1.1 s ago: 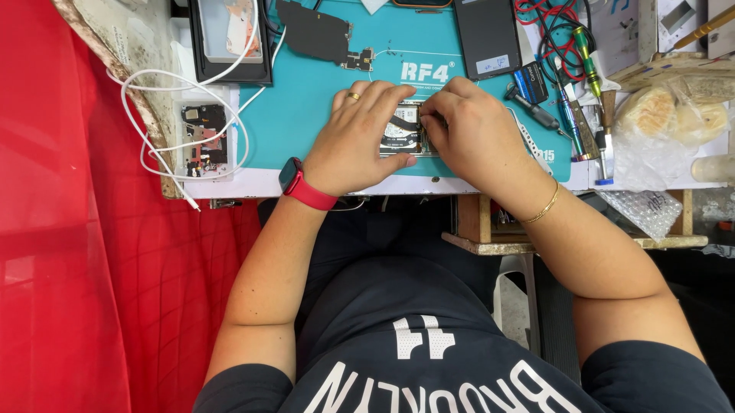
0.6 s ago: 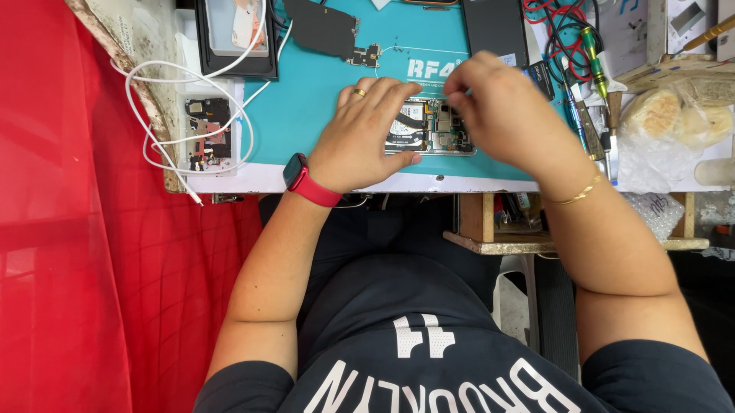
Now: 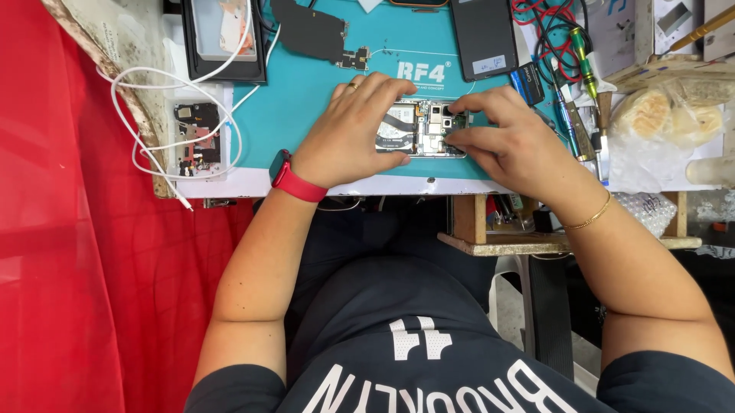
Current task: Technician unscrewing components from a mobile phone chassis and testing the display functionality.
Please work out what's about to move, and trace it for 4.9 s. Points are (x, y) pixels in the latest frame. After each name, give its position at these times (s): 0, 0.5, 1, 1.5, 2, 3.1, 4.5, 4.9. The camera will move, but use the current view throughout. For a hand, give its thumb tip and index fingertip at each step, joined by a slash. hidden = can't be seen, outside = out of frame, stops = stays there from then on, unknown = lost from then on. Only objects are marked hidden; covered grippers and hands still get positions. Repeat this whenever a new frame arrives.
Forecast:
left hand: (409, 159)/(414, 94) (409, 160)/(412, 98) (409, 159)/(412, 97) (407, 158)/(410, 98) (408, 158)/(409, 99) (405, 159)/(409, 107) (406, 170)/(412, 112) (406, 170)/(411, 112)
right hand: (458, 143)/(448, 140) (453, 135)/(448, 133) (469, 136)/(452, 139) (483, 144)/(454, 140) (482, 132)/(455, 139) (479, 115)/(465, 104) (461, 156)/(459, 153) (463, 153)/(458, 153)

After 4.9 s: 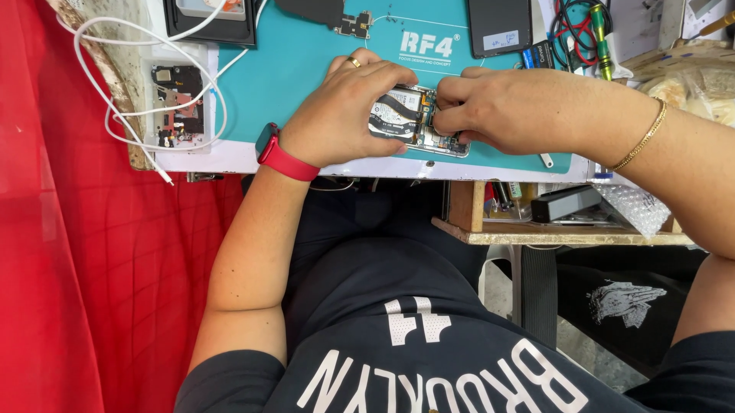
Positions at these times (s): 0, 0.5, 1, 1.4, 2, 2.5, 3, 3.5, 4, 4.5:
curved metal tweezers: (546, 158) (538, 138) (520, 129) (508, 142) (510, 143) (522, 137) (494, 127) (487, 121) (515, 129) (483, 121)
left hand: (405, 152)/(414, 89) (407, 148)/(417, 91) (420, 146)/(427, 101) (440, 137)/(462, 122) (440, 136)/(461, 122) (434, 141)/(459, 117) (433, 141)/(454, 120) stops
right hand: (465, 136)/(460, 136) (521, 97)/(527, 85) (520, 135)/(519, 126) (499, 144)/(495, 141) (494, 142)/(490, 133) (512, 136)/(510, 128) (497, 127)/(493, 122) (504, 127)/(494, 125) (495, 122)/(490, 124) (494, 127)/(491, 129)

